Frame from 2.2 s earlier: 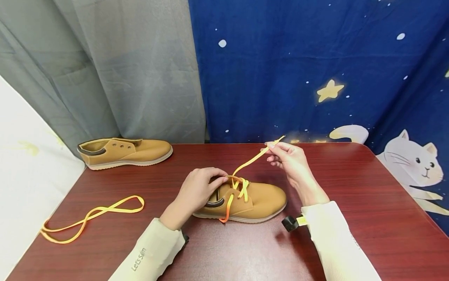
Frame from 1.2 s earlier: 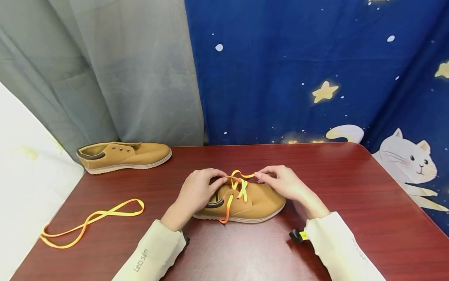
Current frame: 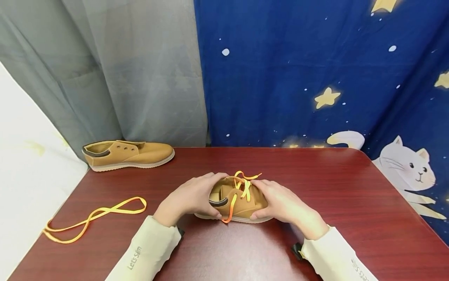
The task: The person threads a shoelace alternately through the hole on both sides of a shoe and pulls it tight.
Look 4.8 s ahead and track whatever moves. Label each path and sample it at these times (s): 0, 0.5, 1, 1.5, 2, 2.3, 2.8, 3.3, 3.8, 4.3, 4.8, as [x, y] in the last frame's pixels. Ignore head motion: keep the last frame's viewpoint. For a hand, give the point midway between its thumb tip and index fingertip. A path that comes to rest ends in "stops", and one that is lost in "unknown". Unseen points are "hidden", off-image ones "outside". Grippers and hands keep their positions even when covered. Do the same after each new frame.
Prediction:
tan shoe: [240, 201] [253, 192] [271, 178] [287, 169] stops
tan shoe: [129, 155] [129, 155] [129, 155] [129, 155] [129, 155] [129, 155] [129, 155] [129, 155] [135, 155] [148, 159] [181, 169]
orange-yellow shoelace: [243, 186] [257, 177] [275, 164] [289, 157] stops
left hand: [222, 197] [237, 187] [256, 173] [269, 163] [267, 158] [242, 156] [168, 159] [129, 150] [128, 153] [139, 158] [170, 171]
right hand: [248, 199] [261, 189] [278, 178] [291, 168] [293, 166] [291, 165] [272, 157] [219, 184] [199, 184] [195, 173] [208, 159]

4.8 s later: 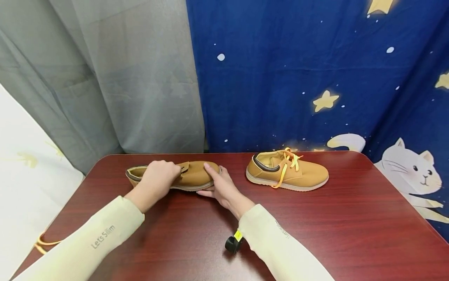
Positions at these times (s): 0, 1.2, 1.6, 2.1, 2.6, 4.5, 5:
tan shoe: [177, 176] [217, 194] [233, 208] [248, 224] [247, 226] stops
orange-yellow shoelace: [46, 245] [46, 245] [46, 245] [46, 245] [46, 245] hidden [109, 211]
left hand: [167, 179] [193, 197] [207, 210] [219, 223] [224, 224] unknown
right hand: [206, 165] [243, 182] [257, 197] [269, 226] stops

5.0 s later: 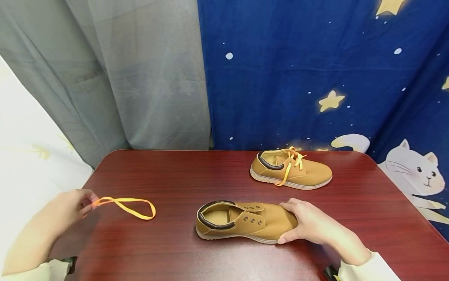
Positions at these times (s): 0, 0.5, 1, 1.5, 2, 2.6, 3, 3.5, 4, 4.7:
orange-yellow shoelace: [121, 205] [101, 198] [165, 223] [177, 227] [198, 237] [194, 210] [206, 237] [243, 256] [221, 260] [219, 258]
left hand: [90, 206] [84, 180] [143, 197] [180, 205] [203, 212] [248, 227] [266, 252] [257, 226] [251, 219] [250, 219]
right hand: [274, 223] [275, 223] [274, 223] [274, 223] [272, 218] [260, 210] [259, 216] [258, 212] [260, 218] [256, 245]

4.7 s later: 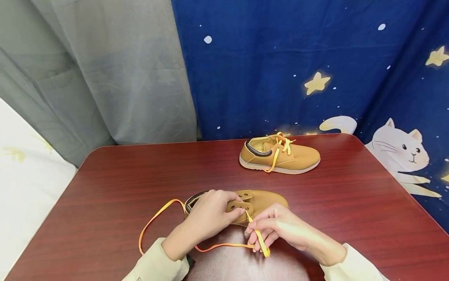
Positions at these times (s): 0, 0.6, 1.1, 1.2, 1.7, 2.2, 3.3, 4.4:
orange-yellow shoelace: [203, 250] [204, 250] [204, 250] [204, 250] [203, 250] [203, 250] [211, 248] [234, 221]
left hand: [238, 209] [232, 214] [231, 214] [232, 211] [229, 212] [240, 219] [239, 196] [190, 149]

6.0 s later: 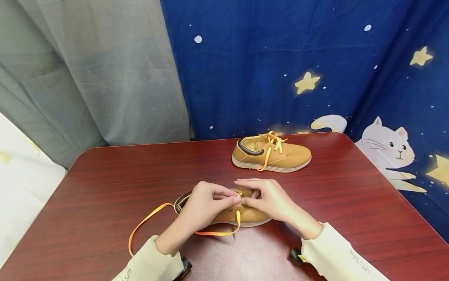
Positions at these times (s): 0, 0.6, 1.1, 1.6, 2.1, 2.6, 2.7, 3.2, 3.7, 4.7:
left hand: [236, 201] [232, 204] [230, 197] [230, 196] [230, 195] [230, 195] [230, 195] [230, 194] [230, 194] [221, 183]
right hand: [234, 192] [230, 187] [231, 189] [231, 191] [231, 189] [231, 188] [231, 187] [233, 180] [231, 187] [235, 187]

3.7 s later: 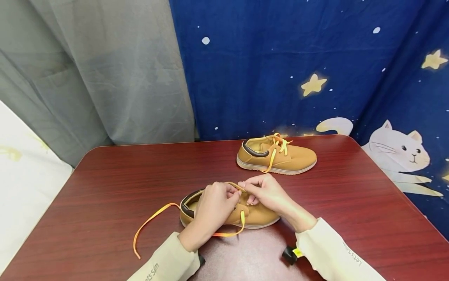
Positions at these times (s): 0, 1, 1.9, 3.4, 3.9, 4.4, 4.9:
orange-yellow shoelace: [219, 234] [218, 231] [217, 232] [229, 232] [231, 231] [235, 216] [235, 212]
left hand: [235, 196] [226, 184] [228, 189] stops
right hand: [235, 188] [239, 188] [235, 184] [236, 152] [248, 138] [263, 126] [271, 122]

